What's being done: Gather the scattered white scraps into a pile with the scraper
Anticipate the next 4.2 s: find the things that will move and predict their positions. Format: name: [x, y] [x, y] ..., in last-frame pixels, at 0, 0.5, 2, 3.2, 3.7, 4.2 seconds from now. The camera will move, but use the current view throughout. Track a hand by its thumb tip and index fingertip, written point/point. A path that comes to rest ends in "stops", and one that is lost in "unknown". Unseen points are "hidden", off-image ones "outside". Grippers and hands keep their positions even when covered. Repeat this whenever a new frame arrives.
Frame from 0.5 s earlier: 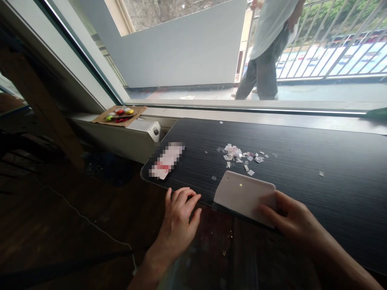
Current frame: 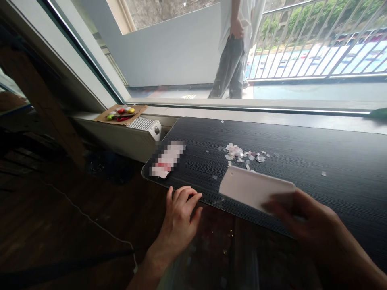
white plastic scraper: [256, 191] [250, 184] [287, 159] hidden hidden hidden
left hand: [195, 206]/[203, 197] [192, 205]/[201, 197] [199, 201]/[210, 193] [247, 196]/[257, 188] [249, 197]/[256, 190] [228, 195]/[236, 188]
right hand: [267, 204]/[267, 202] [264, 196]/[263, 196] [301, 171]/[298, 168] unknown

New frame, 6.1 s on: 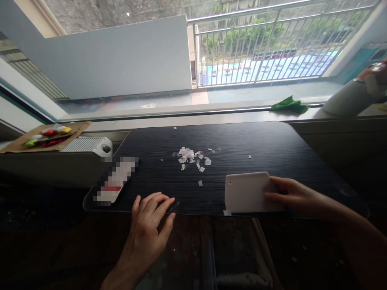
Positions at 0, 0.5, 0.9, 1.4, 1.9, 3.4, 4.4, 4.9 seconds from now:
white plastic scraper: [249, 193] [248, 172] [230, 165] [248, 181] [253, 194] [195, 193] [206, 187] [211, 191]
right hand: [262, 192]/[256, 192] [259, 181]/[258, 179] [243, 170]/[246, 171] [258, 185]/[256, 183] [266, 196]/[259, 194] [210, 202]/[200, 198] [215, 188]/[216, 184] [220, 193]/[221, 189]

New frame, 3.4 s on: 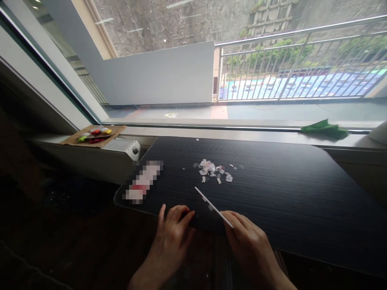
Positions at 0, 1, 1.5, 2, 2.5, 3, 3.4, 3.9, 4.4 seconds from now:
white plastic scraper: [214, 208] [225, 204] [230, 209] [256, 203] [255, 202] [257, 204] [258, 203] [228, 219] [239, 199]
left hand: [188, 226]/[196, 215] [179, 226]/[188, 212] [180, 225]/[188, 212] [205, 209]/[209, 209] [206, 202]/[206, 208] [193, 193]/[192, 199] [196, 198]/[203, 199] [175, 214]/[181, 209] [175, 215]/[182, 208]
right hand: [230, 221]/[219, 215] [235, 206]/[236, 203] [241, 213]/[241, 209] [264, 209]/[264, 204] [264, 209]/[262, 203] [265, 210]/[264, 206] [266, 211]/[265, 206] [239, 227]/[237, 223] [251, 205]/[251, 203]

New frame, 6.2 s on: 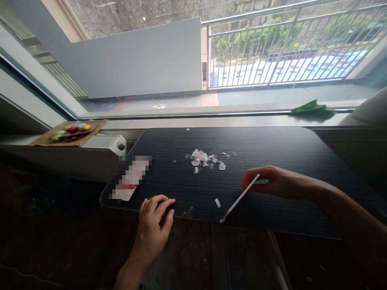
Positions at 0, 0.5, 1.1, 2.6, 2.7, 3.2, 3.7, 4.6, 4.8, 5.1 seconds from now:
white plastic scraper: [241, 197] [244, 193] [245, 197] [246, 201] [251, 204] [245, 164] [218, 156] [220, 169] [213, 179] [222, 171]
pile of white scraps: [204, 159] [204, 159] [204, 159] [204, 159] [204, 159] [204, 159] [197, 162] [196, 162] [201, 161] [196, 162]
left hand: [168, 210]/[173, 201] [165, 216]/[170, 206] [167, 215]/[172, 205] [168, 216]/[172, 206] [169, 214]/[173, 205] [170, 215]/[177, 204] [172, 217]/[179, 205] stops
right hand: [243, 189]/[243, 190] [247, 184]/[247, 187] [251, 186]/[248, 189] [260, 200]/[255, 200] [265, 202]/[261, 203] [257, 171]/[252, 170] [228, 164]/[223, 163] [231, 176]/[226, 176] [227, 182]/[221, 183] [233, 177]/[228, 176]

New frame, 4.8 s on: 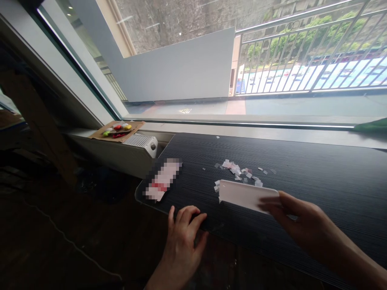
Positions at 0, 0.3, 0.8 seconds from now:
white plastic scraper: [248, 197] [259, 189] [256, 197]
right hand: [266, 203]/[258, 203] [275, 200]/[267, 197] [270, 207]/[263, 206]

